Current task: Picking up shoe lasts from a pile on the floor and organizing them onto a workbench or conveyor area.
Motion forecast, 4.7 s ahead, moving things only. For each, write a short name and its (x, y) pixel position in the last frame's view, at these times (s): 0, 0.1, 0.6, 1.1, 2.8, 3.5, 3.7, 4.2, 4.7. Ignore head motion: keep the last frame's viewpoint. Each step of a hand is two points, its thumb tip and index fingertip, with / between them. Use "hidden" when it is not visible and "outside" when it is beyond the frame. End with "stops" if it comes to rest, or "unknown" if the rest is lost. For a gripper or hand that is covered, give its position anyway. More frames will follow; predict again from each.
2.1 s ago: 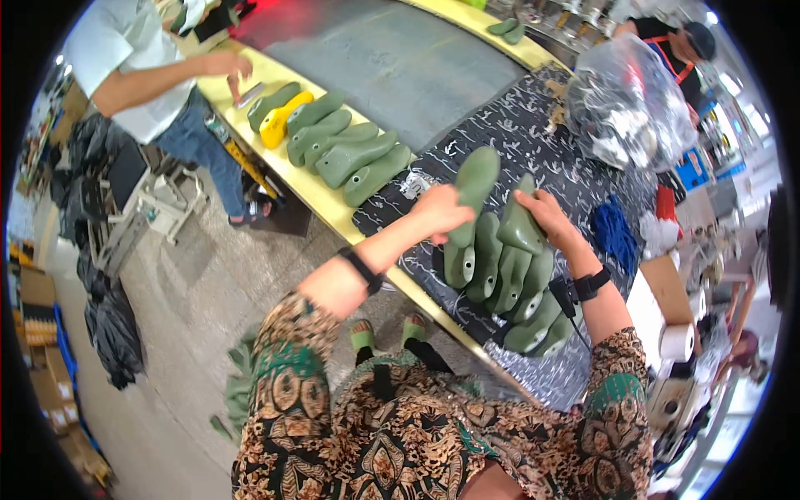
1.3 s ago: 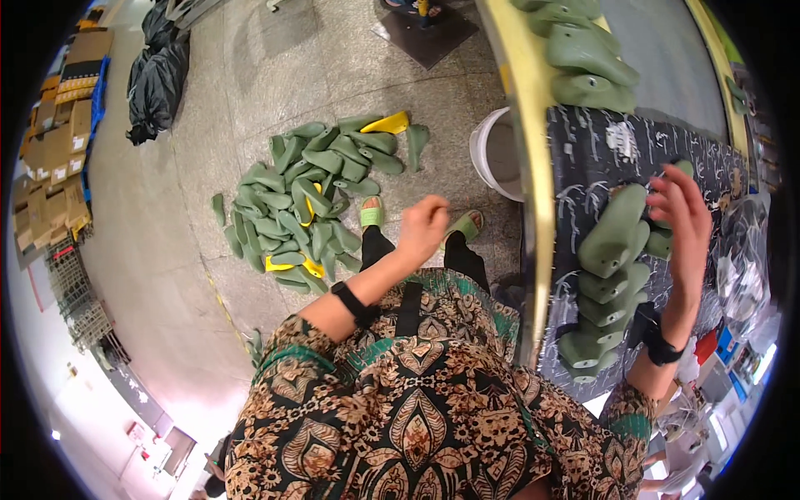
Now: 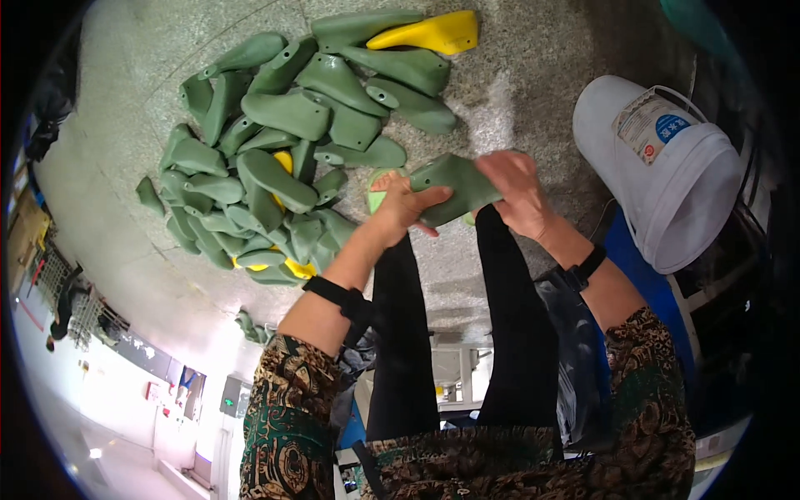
green shoe last: (455, 187) (464, 168) (449, 179) (459, 195) (758, 320) hidden hidden hidden hidden
green shoe last: (362, 154) (362, 154) (362, 154) (365, 170) hidden hidden hidden hidden hidden
green shoe last: (288, 114) (288, 114) (288, 114) (288, 114) (288, 114) (288, 114) (288, 114) (288, 114) (381, 78)
left hand: (449, 190)/(447, 185) (452, 194)/(448, 185) (383, 212)/(385, 187) (348, 201)/(334, 198) (752, 371)/(753, 358) (639, 383)/(627, 369) (526, 385)/(516, 361) (426, 284)/(428, 281) (421, 58)/(375, 106)
right hand: (496, 193)/(487, 153) (498, 176)/(508, 140) (468, 172)/(445, 188) (490, 185)/(458, 204) (748, 325)/(747, 316) unknown

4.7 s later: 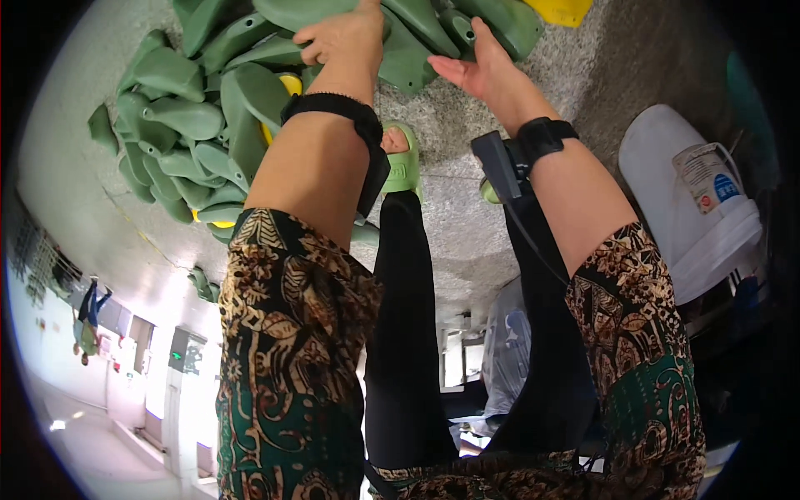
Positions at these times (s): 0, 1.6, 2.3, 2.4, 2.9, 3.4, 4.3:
green shoe last: (460, 30) (658, 473) hidden hidden hidden hidden hidden
left hand: outside/(292, 47) outside unknown
right hand: (474, 20)/(455, 38) (639, 478)/(656, 436) unknown

